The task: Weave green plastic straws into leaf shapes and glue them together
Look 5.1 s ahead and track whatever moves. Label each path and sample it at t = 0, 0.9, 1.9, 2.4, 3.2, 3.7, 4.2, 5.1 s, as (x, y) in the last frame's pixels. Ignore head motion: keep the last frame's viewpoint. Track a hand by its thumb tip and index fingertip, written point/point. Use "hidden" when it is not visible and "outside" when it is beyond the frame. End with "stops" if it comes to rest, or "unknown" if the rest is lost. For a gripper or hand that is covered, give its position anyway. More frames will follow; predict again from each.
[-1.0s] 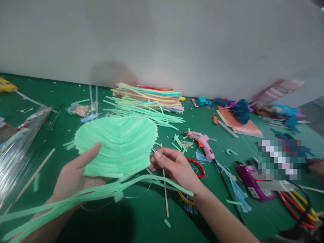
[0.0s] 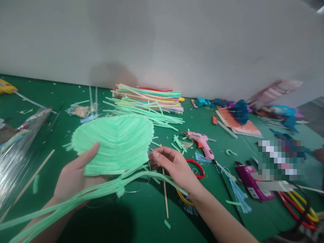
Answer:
left hand: (100, 145)/(116, 140) (100, 147)/(112, 139) (102, 147)/(116, 139) (105, 147)/(119, 141) (103, 148)/(116, 142) (104, 149)/(114, 143) (103, 149)/(113, 144) (107, 151)/(113, 141)
right hand: (154, 151)/(152, 156) (150, 158)/(151, 165) (146, 162)/(148, 164) (142, 173)/(148, 166) (148, 166)/(150, 165) (146, 161)/(149, 167) (147, 158)/(147, 165) (148, 161)/(146, 167)

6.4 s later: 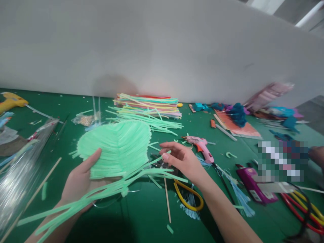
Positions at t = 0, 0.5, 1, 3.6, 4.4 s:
green woven pipe-cleaner leaf: (117, 152) (115, 152) (113, 152) (111, 150) (107, 148)
left hand: (106, 151)/(118, 151) (102, 153)/(111, 150) (104, 156)/(115, 150) unknown
right hand: (162, 155)/(160, 148) (184, 141)/(183, 143) (132, 185)/(128, 178) (174, 171)/(172, 161) (195, 193)/(183, 167)

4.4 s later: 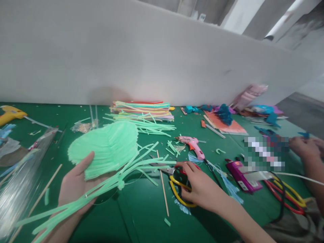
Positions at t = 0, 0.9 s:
scissors with red and yellow handles: (176, 177) (157, 178)
left hand: (96, 154)/(109, 150) (96, 159)/(93, 151)
right hand: (188, 187)/(177, 165) (163, 181)/(155, 166)

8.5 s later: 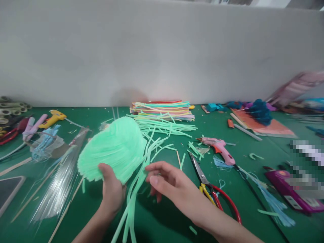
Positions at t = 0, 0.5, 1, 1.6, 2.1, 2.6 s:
green woven pipe-cleaner leaf: hidden (129, 150) (127, 149) (128, 148) (119, 146) (133, 166)
right hand: (150, 173)/(147, 169) (140, 165)/(141, 166) (141, 169)/(141, 168) (149, 172)/(147, 162) (161, 170)/(153, 173) (175, 139)/(167, 142)

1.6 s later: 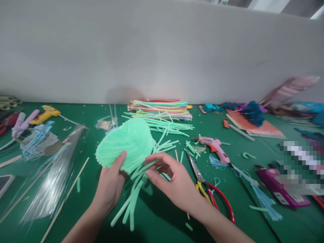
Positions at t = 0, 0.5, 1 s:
green woven pipe-cleaner leaf: (127, 146) (117, 144) (131, 164)
left hand: (128, 151)/(125, 148) (122, 152)/(124, 143) (126, 159)/(124, 146)
right hand: (148, 170)/(146, 160) (159, 168)/(151, 171) (174, 138)/(166, 140)

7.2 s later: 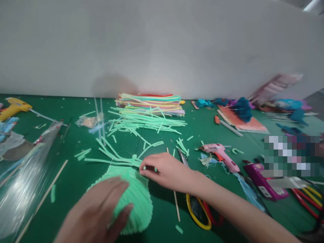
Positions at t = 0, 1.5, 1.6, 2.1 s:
green woven pipe-cleaner leaf: (124, 196) (120, 196) (119, 195) (117, 194)
right hand: (141, 173)/(142, 174) (142, 183)/(141, 184) (135, 179)/(133, 179) (134, 169)/(132, 168)

